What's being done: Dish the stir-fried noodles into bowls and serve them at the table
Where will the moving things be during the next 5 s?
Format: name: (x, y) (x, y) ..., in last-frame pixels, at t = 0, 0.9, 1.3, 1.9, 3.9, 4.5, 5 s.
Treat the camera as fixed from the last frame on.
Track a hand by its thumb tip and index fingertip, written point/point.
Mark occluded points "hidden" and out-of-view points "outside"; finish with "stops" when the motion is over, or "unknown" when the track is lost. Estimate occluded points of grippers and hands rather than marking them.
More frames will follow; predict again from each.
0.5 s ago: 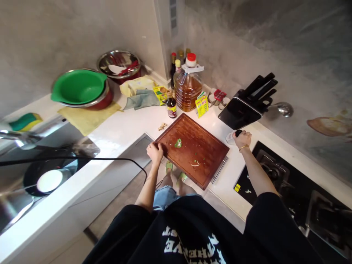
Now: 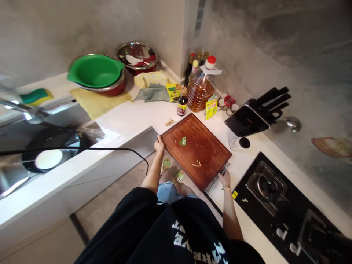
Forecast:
wooden cutting board: (195, 150) (83, 167) (40, 175) (48, 173) (17, 182) (28, 178) (14, 181)
left hand: (158, 136)/(163, 141) (7, 170)/(31, 173) outside unknown
right hand: (219, 174)/(222, 174) (122, 177)/(126, 175) (76, 191)/(83, 188) (72, 191)/(80, 188) (41, 189)/(41, 183) (30, 171)/(32, 167) (20, 178)/(24, 176)

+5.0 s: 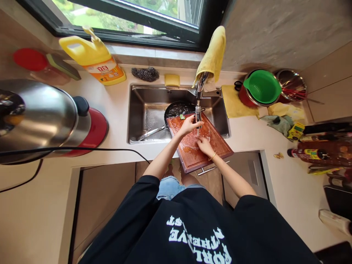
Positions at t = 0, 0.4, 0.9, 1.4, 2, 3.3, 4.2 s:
left hand: (204, 123)/(199, 122) (206, 124)/(201, 122) (207, 122)/(203, 120) (204, 122)/(200, 121) (192, 115)/(192, 108) (201, 124)/(199, 120) (204, 125)/(202, 122)
right hand: (197, 140)/(192, 137) (199, 147)/(203, 139) (197, 139)/(197, 133) (200, 139)/(201, 133) (187, 133)/(188, 128) (193, 129)/(195, 124) (207, 141)/(213, 135)

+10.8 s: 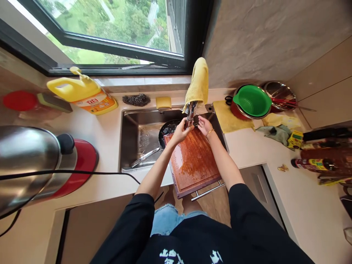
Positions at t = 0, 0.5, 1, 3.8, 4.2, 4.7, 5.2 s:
wooden cutting board: (193, 161) (196, 160) (195, 160) (217, 27) (220, 67) stops
white jar with black lid: (348, 235) (348, 235) (348, 235) (348, 235) (348, 235) (348, 235) outside
small piece of ginger: (283, 168) (283, 168) (283, 168) (283, 168) (283, 168) (283, 168) (290, 168)
left hand: (194, 126)/(192, 121) (188, 146)/(183, 136) (191, 164)/(190, 155) (215, 79)/(215, 84) (234, 132)/(227, 128) (278, 171)/(281, 168) (285, 170)/(282, 166)
right hand: (200, 119)/(198, 117) (221, 169)/(228, 165) (222, 180)/(220, 186) outside (239, 153)/(239, 140) (293, 177)/(294, 177) outside

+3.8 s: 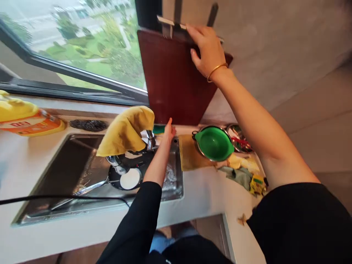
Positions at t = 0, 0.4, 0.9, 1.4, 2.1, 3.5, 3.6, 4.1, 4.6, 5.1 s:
wooden cutting board: (179, 79) (202, 122) stops
small dark sauce bottle: (273, 221) (273, 221) (273, 221) (273, 221) (285, 223) (277, 223) (277, 223) hidden hidden hidden
small piece of ginger: (241, 219) (241, 219) (241, 219) (250, 225) (277, 256) outside outside hidden hidden hidden
left hand: (174, 120)/(175, 123) (187, 176)/(182, 170) (231, 234)/(234, 230) (247, 228)/(243, 221) (305, 239)/(293, 213) outside outside unknown
right hand: (190, 55)/(184, 40) (187, 205)/(192, 186) (252, 241)/(254, 240) outside outside outside outside unknown

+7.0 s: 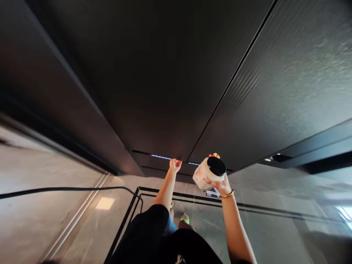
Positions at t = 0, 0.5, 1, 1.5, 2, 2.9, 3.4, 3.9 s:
white jar with black lid: (209, 173) (220, 163) (127, 153) (102, 163) (114, 174) (117, 169) (141, 167) (141, 167)
small piece of ginger: (215, 155) (226, 142) (201, 142) (171, 141) (135, 140) (160, 127) (173, 121) hidden
dark left refrigerator door: (159, 81) (128, 128) hidden hidden hidden hidden hidden hidden
left hand: (177, 158)/(178, 160) (119, 227)/(110, 207) outside outside outside outside (94, 232)/(34, 253) (145, 200)/(71, 236)
right hand: (212, 184)/(211, 159) (222, 175)/(217, 145) (109, 168)/(139, 128) (80, 175)/(110, 136) (125, 172)/(122, 142) (113, 182)/(86, 166) (168, 135)/(160, 128) (193, 129)/(190, 127)

